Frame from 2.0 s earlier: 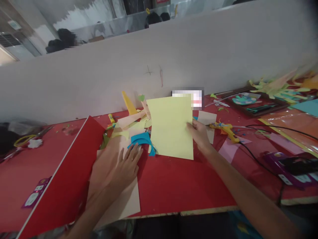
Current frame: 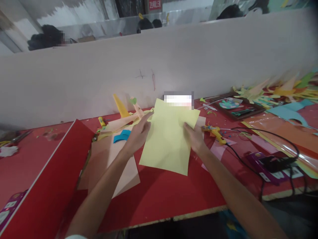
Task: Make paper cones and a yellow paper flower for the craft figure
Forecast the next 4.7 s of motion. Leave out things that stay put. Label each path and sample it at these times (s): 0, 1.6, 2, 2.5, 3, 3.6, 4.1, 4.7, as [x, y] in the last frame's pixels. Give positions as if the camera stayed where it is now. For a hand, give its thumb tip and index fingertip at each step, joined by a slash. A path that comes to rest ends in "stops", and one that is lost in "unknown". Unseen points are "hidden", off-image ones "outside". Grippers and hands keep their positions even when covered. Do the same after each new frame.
pale yellow paper sheet: [169, 137] [169, 127] [168, 126] [167, 132] stops
left hand: [152, 124]/[153, 113] [155, 121]/[154, 120] [154, 122]/[152, 116] [151, 122]/[153, 114] [150, 121]/[152, 117] stops

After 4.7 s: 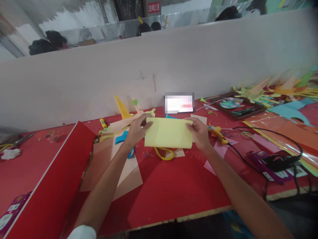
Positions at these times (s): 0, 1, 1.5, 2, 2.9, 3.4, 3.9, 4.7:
pale yellow paper sheet: [168, 133] [169, 133] [168, 133] [167, 133] [167, 160] [172, 136] [175, 130] [172, 134]
left hand: [153, 122]/[153, 118] [152, 122]/[153, 118] [151, 121]/[153, 117] [150, 120]/[152, 117] [159, 134]/[163, 133] [150, 114]/[151, 113] [166, 129]/[162, 128] [164, 127]/[161, 126]
right hand: [186, 124]/[186, 120] [186, 124]/[186, 120] [185, 124]/[185, 121] [186, 124]/[185, 121] [172, 150]/[170, 151] [180, 128]/[182, 135] [183, 125]/[186, 133] [180, 127]/[184, 135]

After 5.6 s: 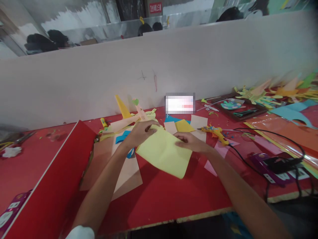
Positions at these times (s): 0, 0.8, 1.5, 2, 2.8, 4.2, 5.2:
pale yellow paper sheet: [165, 151] [171, 136] [164, 141] [167, 154] [174, 132] [169, 141] [172, 141]
left hand: [156, 129]/[160, 127] [154, 123]/[155, 121] [151, 123]/[153, 121] [157, 130]/[161, 130] [156, 120]/[155, 113] [155, 121]/[153, 122] [162, 139]/[163, 141]
right hand: [174, 143]/[172, 142] [186, 125]/[185, 122] [181, 130]/[179, 128] [176, 141]/[179, 146] [184, 126]/[188, 135] [178, 130]/[182, 139] [179, 130]/[183, 138]

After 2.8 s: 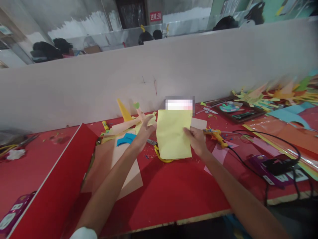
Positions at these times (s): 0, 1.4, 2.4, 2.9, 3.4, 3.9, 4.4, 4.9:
pale yellow paper sheet: [174, 134] [170, 143] [172, 143] [170, 143] [171, 141] [172, 140] [175, 135] [176, 133]
left hand: [156, 123]/[155, 116] [155, 124]/[153, 125] [163, 141]/[163, 143] [159, 143]/[158, 148] [162, 146]/[160, 152] [161, 146]/[162, 148] [163, 149]/[161, 152] [163, 148]/[160, 152]
right hand: [183, 129]/[188, 137] [177, 133]/[182, 141] [178, 133]/[182, 141] [177, 133]/[183, 142] [180, 131]/[185, 140] [181, 131]/[186, 140] [185, 128]/[192, 138] [188, 127]/[192, 137]

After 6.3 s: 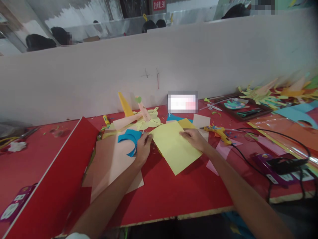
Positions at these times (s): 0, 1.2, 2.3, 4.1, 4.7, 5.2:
pale yellow paper sheet: [176, 146] [174, 143] [175, 133] [176, 148] [172, 131] [170, 135]
left hand: [152, 134]/[152, 139] [156, 136]/[154, 144] [163, 140]/[158, 147] [150, 133]/[151, 131] [160, 138]/[160, 140] [160, 138]/[158, 141]
right hand: [179, 132]/[187, 139] [180, 130]/[186, 138] [187, 126]/[191, 136] [178, 133]/[185, 139] [180, 133]/[184, 138] [181, 129]/[179, 128]

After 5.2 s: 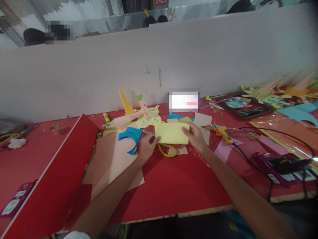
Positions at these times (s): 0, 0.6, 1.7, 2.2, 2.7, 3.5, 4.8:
pale yellow paper sheet: [171, 133] [171, 140] [171, 141] [176, 154] [177, 148] [177, 144] [176, 153]
left hand: [160, 136]/[158, 139] [156, 134]/[156, 132] [156, 134]/[156, 133] [163, 141]/[165, 141] [160, 136]/[158, 139] [159, 135]/[154, 132] [161, 137]/[156, 146]
right hand: [182, 127]/[180, 126] [177, 132]/[176, 127] [179, 130]/[178, 131] [175, 144]/[177, 147] [176, 137]/[183, 143] [176, 134]/[183, 140] [174, 134]/[182, 141]

